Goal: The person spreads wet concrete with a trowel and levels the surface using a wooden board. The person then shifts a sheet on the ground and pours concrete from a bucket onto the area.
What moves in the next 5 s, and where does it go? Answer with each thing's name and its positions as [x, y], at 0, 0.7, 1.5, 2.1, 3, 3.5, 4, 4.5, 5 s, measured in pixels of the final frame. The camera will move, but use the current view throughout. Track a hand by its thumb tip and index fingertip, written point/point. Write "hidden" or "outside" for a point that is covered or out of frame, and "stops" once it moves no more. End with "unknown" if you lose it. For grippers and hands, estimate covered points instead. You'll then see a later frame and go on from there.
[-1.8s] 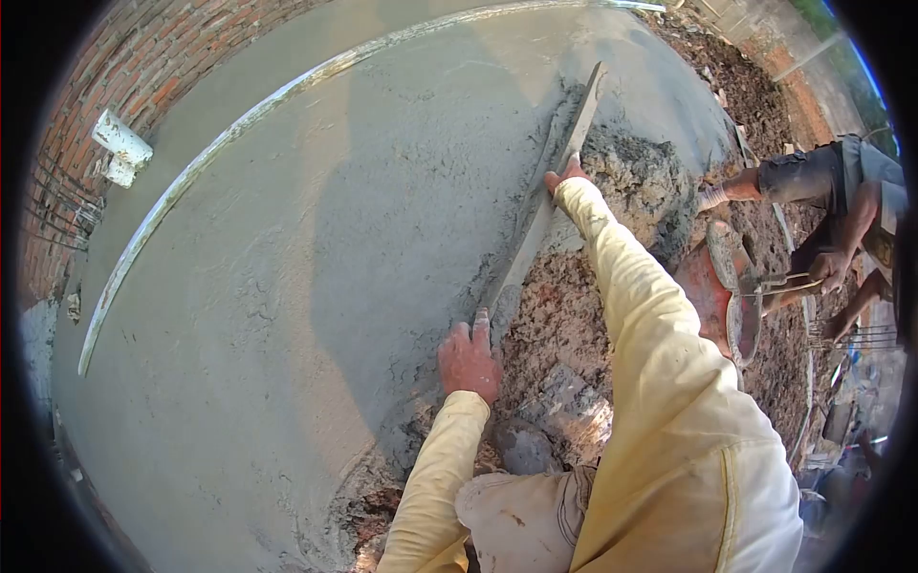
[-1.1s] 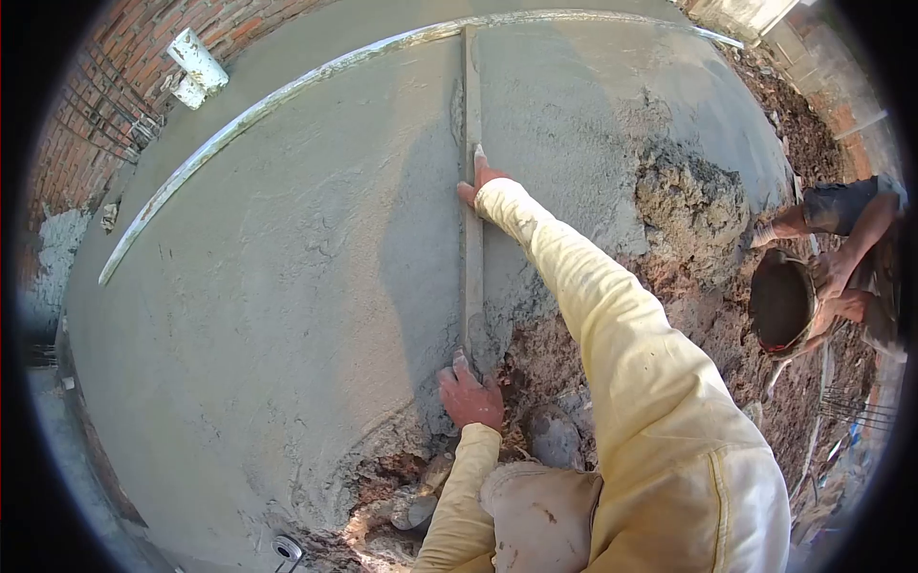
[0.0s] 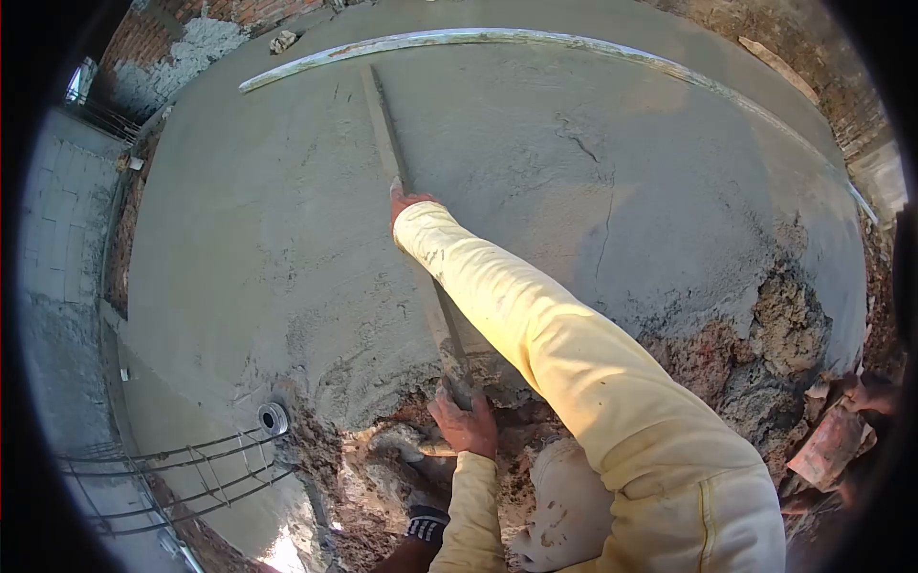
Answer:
long wooden screed board: [407, 229] [505, 213] [662, 226] [740, 240] [717, 264] [552, 224] [329, 292] [348, 241] [481, 232]
left hand: [480, 393]/[447, 380] [522, 389]/[492, 375] [619, 387]/[601, 362] [696, 348]/[688, 320] [624, 373]/[625, 343] [537, 402]/[513, 384] [458, 409]/[432, 408] [422, 371]/[396, 366] [473, 403]/[446, 382]
right hand: [400, 219]/[408, 189] [503, 205]/[510, 168] [654, 216]/[674, 189] [734, 220]/[752, 210] [713, 249]/[739, 241] [542, 219]/[569, 184] [324, 296]/[319, 253] [343, 224]/[343, 190] [472, 205]/[509, 163]

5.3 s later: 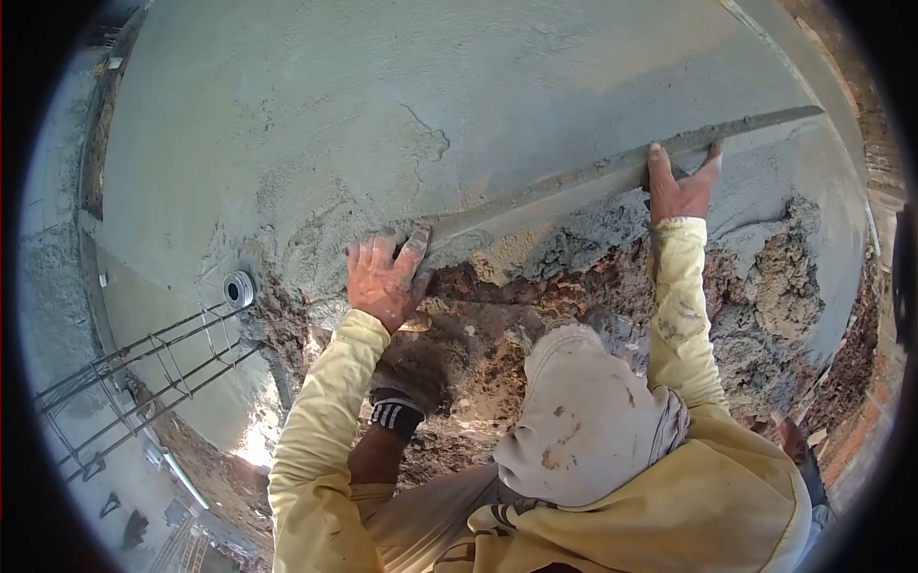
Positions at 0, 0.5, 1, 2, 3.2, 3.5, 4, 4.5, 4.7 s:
long wooden screed board: [617, 172] [559, 322] [566, 340] [557, 281] [442, 324] [433, 315] [436, 309] [453, 309] [454, 313]
pointed trowel with wooden handle: [400, 327] [400, 327] [355, 315] [767, 330] outside outside outside outside outside
left hand: [420, 279]/[422, 233] [401, 361]/[404, 328] [415, 389]/[411, 357] [341, 336]/[331, 312] [340, 360]/[331, 332] [336, 351]/[327, 329] [335, 343]/[324, 324] stops
right hand: [651, 145]/[711, 145] [433, 285]/[439, 259] [401, 328]/[403, 306] [747, 341]/[738, 344] outside outside outside outside [361, 5]/[374, 18]

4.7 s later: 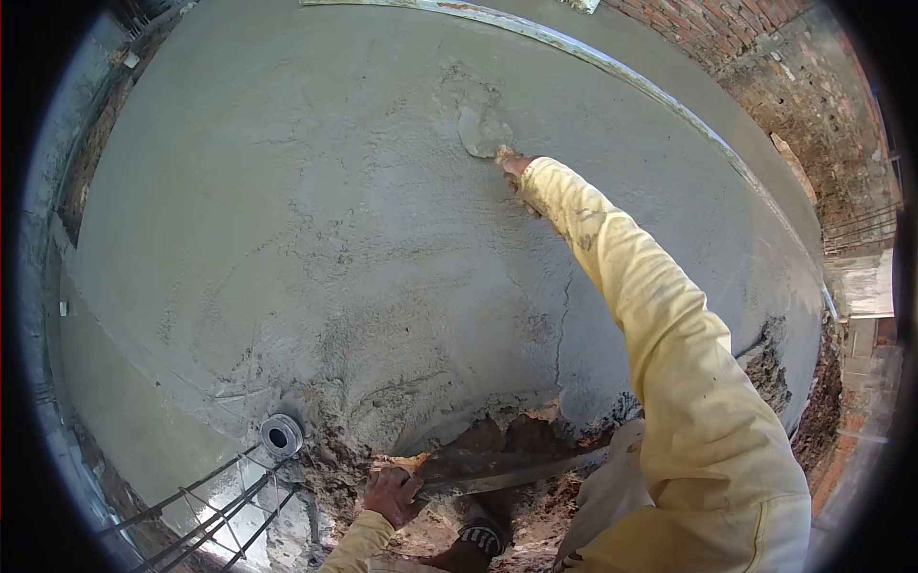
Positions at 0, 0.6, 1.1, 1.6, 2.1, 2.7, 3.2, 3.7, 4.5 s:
long wooden screed board: [552, 470] [575, 467] [626, 555] outside [290, 349] [306, 280] [382, 221] [439, 228] [431, 225]
pointed trowel with wooden handle: [489, 139] [518, 163] [717, 449] [675, 436] [229, 295] [243, 260] [325, 167] [391, 154] [386, 145]
left hand: [426, 505]/[419, 482] [423, 518]/[422, 493] outside outside [359, 511]/[337, 506] [356, 446]/[331, 440] [387, 391]/[357, 377] [411, 392]/[383, 371] [400, 398]/[376, 382]
right hand: [501, 161]/[513, 183] [540, 187]/[542, 208] [681, 480]/[667, 497] [565, 536]/[617, 522] [279, 360]/[287, 320] [299, 281]/[295, 258] [377, 210]/[382, 182] [434, 205]/[447, 183] [423, 213]/[444, 183]

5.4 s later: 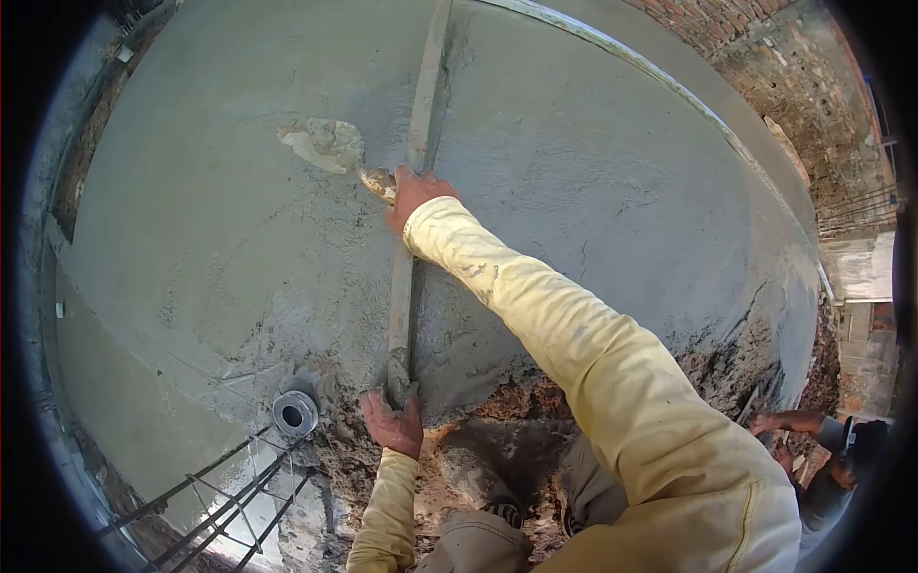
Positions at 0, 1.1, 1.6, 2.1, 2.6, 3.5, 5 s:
long wooden screed board: [412, 193] [508, 171] [585, 201] [683, 243] [722, 294] [708, 405] hidden
pointed trowel with wooden handle: [337, 155] [443, 109] [523, 125] [638, 168] [703, 227] [707, 338] [689, 439]
left hand: [410, 397]/[381, 387] [473, 349]/[441, 329] [507, 361]/[483, 338] [570, 363]/[556, 334] [605, 367]/[602, 337] [528, 526]/[533, 496] unknown
right hand: [398, 211]/[408, 181] [482, 164]/[497, 145] [552, 186]/[566, 170] [645, 226]/[656, 217] [692, 274]/[702, 273] [681, 402]/[688, 399] [716, 488]/[727, 444]

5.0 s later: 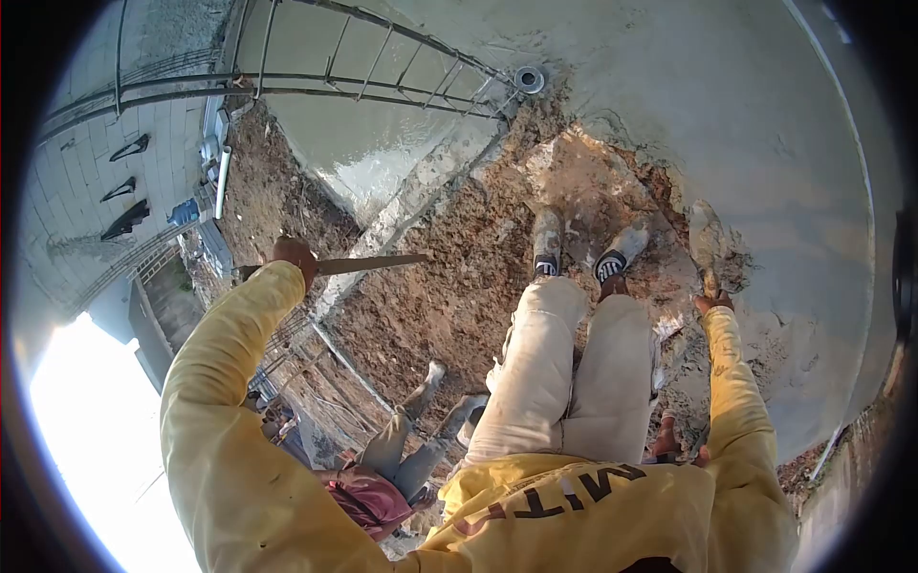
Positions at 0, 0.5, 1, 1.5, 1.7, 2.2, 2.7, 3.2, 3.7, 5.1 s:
long wooden screed board: [337, 266] [371, 229] [286, 294] [370, 248] [384, 236] [437, 248] stops
pointed trowel with wooden handle: [706, 249] [704, 294] [621, 361] [616, 313] [618, 324] [619, 360] [651, 326] [663, 341] [669, 359] [571, 348]
muddy white rectangular sheet: [602, 215] [602, 215] [602, 215] [602, 215] [602, 215] [602, 215] [616, 235] [615, 245] [584, 273] [531, 286]
left hand: [304, 274]/[301, 267] [352, 210]/[351, 205] [256, 296]/[265, 282] [385, 224]/[388, 217] [401, 202]/[402, 194] [494, 244]/[496, 228] [563, 225]/[565, 231] [564, 233]/[566, 231] [532, 278]/[533, 276] [464, 273]/[467, 275]
right hand: [696, 298]/[718, 292] [685, 339]/[705, 340] [589, 395]/[615, 398] [572, 343]/[595, 360] [580, 328]/[582, 340] [585, 345]/[590, 356] [620, 309]/[626, 320] [629, 324]/[639, 333] [623, 352]/[637, 360] [531, 348]/[545, 355]

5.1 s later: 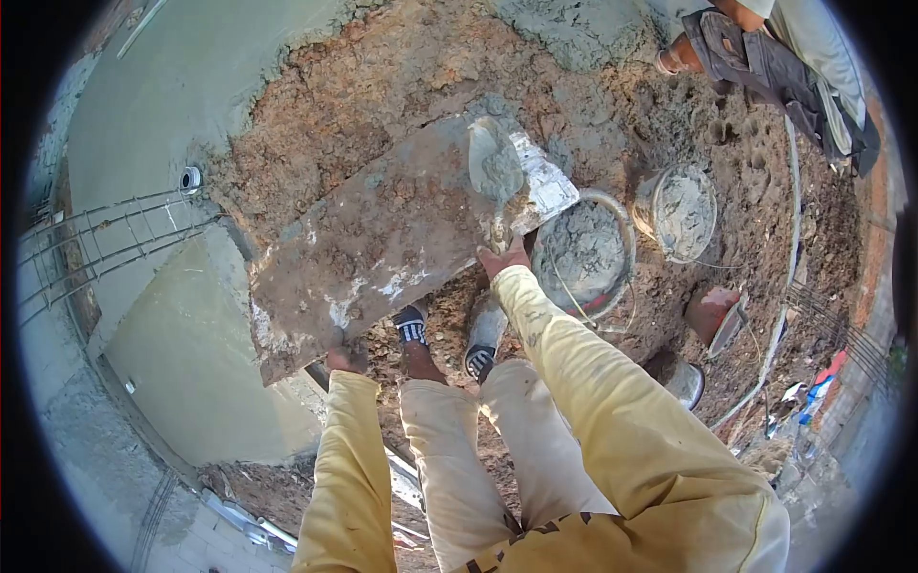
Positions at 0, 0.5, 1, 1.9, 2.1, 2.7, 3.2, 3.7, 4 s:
pointed trowel with wooden handle: [496, 175] [564, 257] [652, 330] [540, 469] [544, 451] [512, 233] [487, 243] [489, 184] hidden
muddy white rectangular sheet: [402, 236] [418, 200] stops
red and white concrete bucket: [582, 252] [582, 252] [582, 252] [578, 290] [497, 278] [200, 148] [243, 89] [353, 105] [374, 39]
left hand: [335, 327]/[342, 325] [408, 334]/[397, 343] [582, 349]/[591, 316] [601, 376]/[562, 350] [532, 355]/[497, 332] [152, 175]/[151, 195] [167, 84]/[160, 102] unknown
right hand: [480, 251]/[512, 230] [563, 346]/[582, 311] [611, 393]/[628, 381] [506, 483]/[515, 483] [505, 474]/[516, 473] [495, 278]/[515, 282] [481, 260]/[489, 265] [436, 164]/[415, 189] [465, 21]/[458, 45]

